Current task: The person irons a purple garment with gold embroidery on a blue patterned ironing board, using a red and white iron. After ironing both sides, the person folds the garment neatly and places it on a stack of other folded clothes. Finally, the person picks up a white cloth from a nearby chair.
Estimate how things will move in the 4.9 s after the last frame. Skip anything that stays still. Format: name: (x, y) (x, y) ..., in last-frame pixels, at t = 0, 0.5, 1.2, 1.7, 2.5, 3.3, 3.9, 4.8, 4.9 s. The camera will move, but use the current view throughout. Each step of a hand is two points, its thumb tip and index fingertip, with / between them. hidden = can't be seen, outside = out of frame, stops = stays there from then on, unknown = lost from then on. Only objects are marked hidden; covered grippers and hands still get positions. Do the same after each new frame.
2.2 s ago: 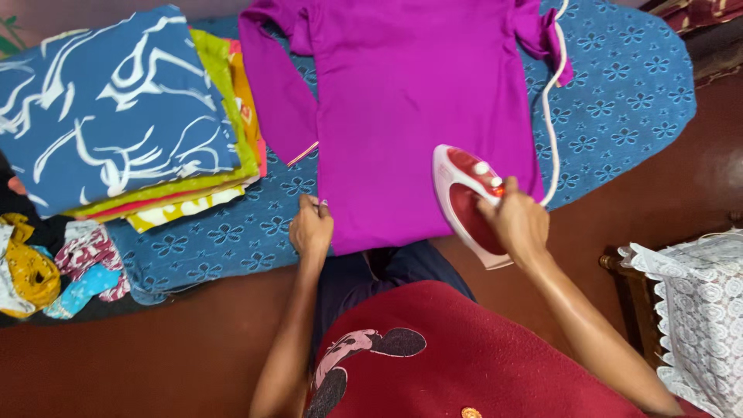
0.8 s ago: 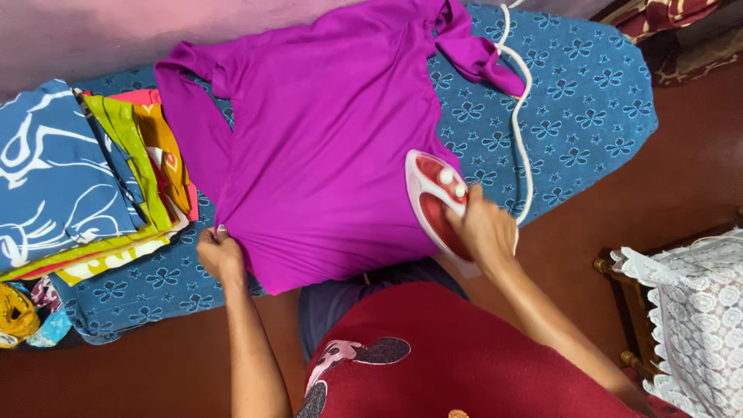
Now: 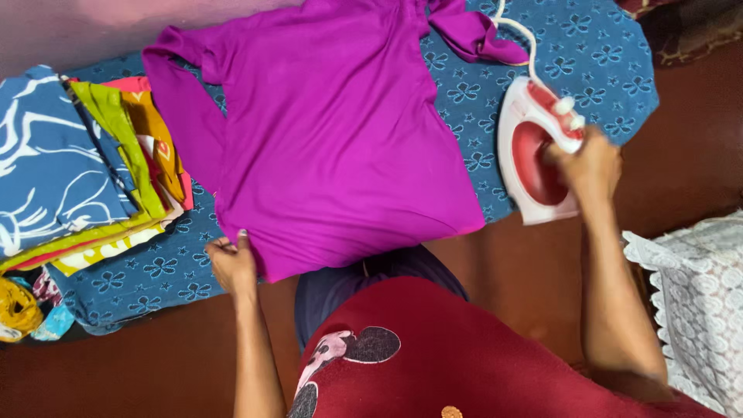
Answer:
purple garment with gold embroidery: (334, 137) (335, 135) (341, 135) (336, 132) (327, 130) (336, 131) (324, 128) (291, 122) (288, 152)
red and white iron: (540, 151) (558, 89) (552, 81) (552, 81) (552, 81) (552, 81) (446, 187) (343, 167) (310, 133)
left hand: (244, 233)/(228, 243) (246, 262)/(246, 267) (239, 276)/(236, 283) (227, 281)/(219, 287) (207, 102)/(194, 97) (226, 220)/(203, 221) (239, 215)/(231, 222) (236, 226)/(230, 227) (238, 230)/(234, 232)
right hand: (549, 152)/(574, 135) (534, 112)/(558, 106) (475, 207)/(486, 202) (476, 202)/(490, 192) (439, 72)/(451, 68) (525, 137)/(566, 123) (447, 177)/(475, 170) (342, 166)/(360, 139) (302, 124)/(320, 100)

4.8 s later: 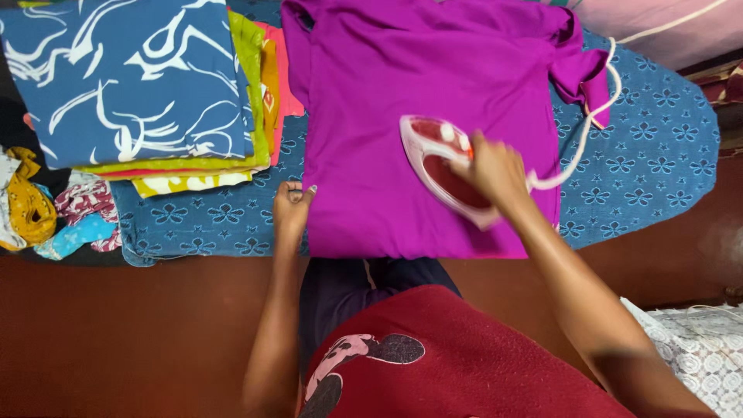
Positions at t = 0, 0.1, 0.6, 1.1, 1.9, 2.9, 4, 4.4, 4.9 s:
purple garment with gold embroidery: (412, 107) (396, 135) (429, 118) (430, 117) (430, 117) (446, 121) (441, 123) (455, 115) (445, 107)
red and white iron: (447, 166) (429, 124) (364, 212) (352, 205) (535, 193) (699, 140) (699, 140) (699, 140) (533, 177)
left hand: (312, 189)/(304, 189) (312, 194)/(305, 194) (314, 200)/(308, 198) (279, 188)/(278, 180) (424, 170)/(405, 137) (340, 120)/(312, 101) outside (336, 165)/(309, 156) (343, 211)/(321, 209)
right hand: (450, 165)/(474, 145) (430, 113)/(453, 96) (365, 219)/(391, 195) (353, 220)/(359, 182) (540, 185)/(571, 180) (615, 173)/(641, 175) (599, 40)/(604, 35) (647, 167)/(687, 162) (546, 182)/(564, 158)

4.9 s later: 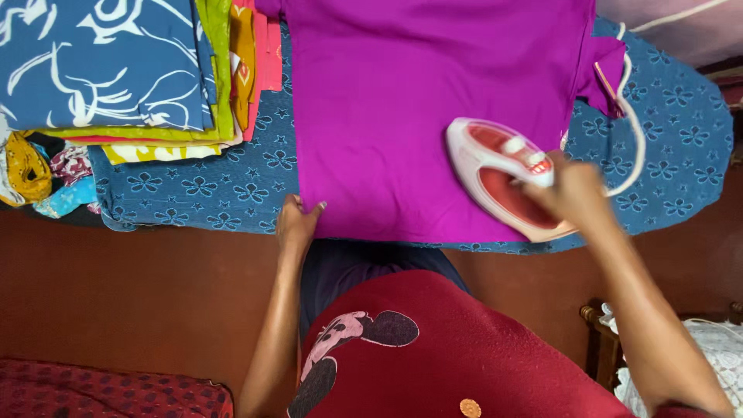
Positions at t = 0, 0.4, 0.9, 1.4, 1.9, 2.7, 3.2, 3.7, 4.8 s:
purple garment with gold embroidery: (430, 104) (428, 145) (432, 106) (444, 110) (424, 112) (424, 112) (424, 112) (425, 109) (419, 169)
red and white iron: (509, 180) (406, 92) (418, 239) (314, 94) (450, 232) (513, 206) (587, 145) outside (693, 136)
left hand: (322, 204)/(302, 201) (315, 218)/(305, 220) (313, 225)/(304, 222) (300, 216)/(293, 217) (327, 162)/(316, 144) (377, 172)/(351, 141) (368, 175)/(344, 146) (318, 152)/(287, 139) (311, 275)/(302, 268)
right hand: (521, 186)/(542, 163) (408, 86)/(429, 61) (418, 261)/(431, 235) (316, 94)/(332, 71) (455, 251)/(478, 233) (519, 204)/(549, 191) (605, 140)/(630, 125) (714, 168)/outside (544, 275)/(545, 271)

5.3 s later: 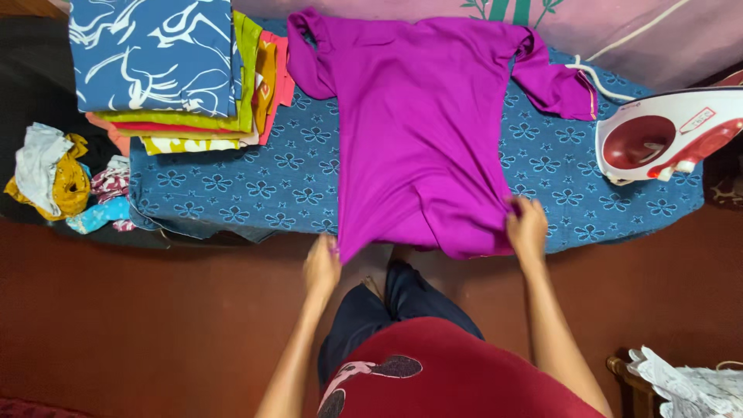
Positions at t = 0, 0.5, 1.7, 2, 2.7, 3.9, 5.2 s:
purple garment with gold embroidery: (424, 137) (427, 160) (410, 155) (408, 148) (400, 140) (439, 173) (448, 172)
left hand: (334, 253)/(330, 246) (352, 195)/(328, 191) (320, 99)/(315, 79) (285, 101)/(278, 88) (214, 129)/(204, 118) (462, 83)/(477, 66) (509, 74)/(516, 68)
right hand: (512, 214)/(511, 200) (503, 176)/(526, 163) (380, 55)/(381, 52) (379, 52)/(377, 50) (377, 58)/(377, 49) (532, 111)/(534, 79) (657, 112)/(666, 96)

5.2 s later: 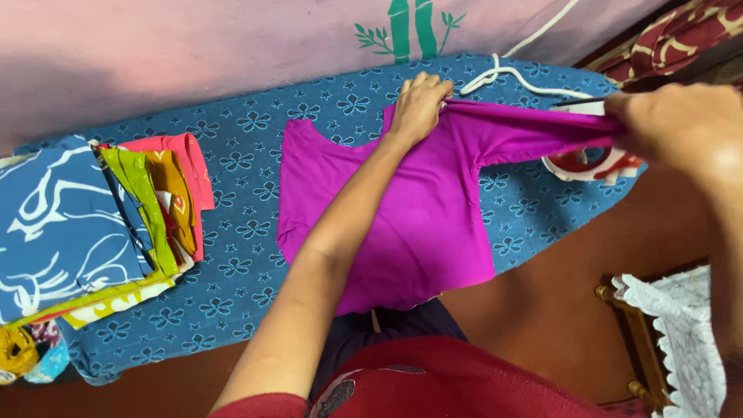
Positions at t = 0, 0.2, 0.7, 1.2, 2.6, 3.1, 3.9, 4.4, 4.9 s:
purple garment with gold embroidery: (406, 209) (409, 207) (402, 214) (396, 225) (374, 181) (379, 190) (387, 208) (380, 219) (425, 229)
left hand: (441, 100)/(447, 93) (427, 87)/(425, 82) (431, 104)/(437, 108) (408, 107)/(415, 103) (286, 102)/(274, 103) (284, 106)/(265, 111) (294, 117)/(278, 121) (294, 116)/(280, 116) (391, 75)/(384, 73)
right hand: (610, 137)/(616, 113) (635, 108)/(655, 79) (642, 134)/(654, 112) (519, 303)/(496, 269) (438, 69)/(439, 75) (399, 177)/(397, 179) (302, 341)/(320, 335) (334, 358)/(333, 352) (482, 328)/(477, 320)

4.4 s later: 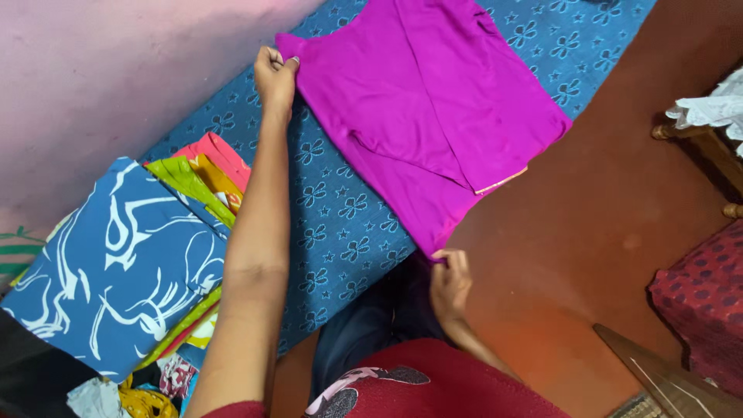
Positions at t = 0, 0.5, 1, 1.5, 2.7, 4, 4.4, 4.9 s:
purple garment with gold embroidery: (424, 110) (471, 103) (468, 83) (474, 65) (455, 28) (490, 99) (489, 100) (434, 58)
left hand: (295, 59)/(283, 64) outside outside outside outside (428, 102)/(449, 91) (440, 100)/(428, 101) (354, 13)/(338, 22)
right hand: (441, 262)/(437, 256) (573, 167)/(564, 163) (585, 118)/(578, 113) (591, 102)/(587, 98) outside (560, 116)/(537, 114) (493, 57)/(469, 28) outside

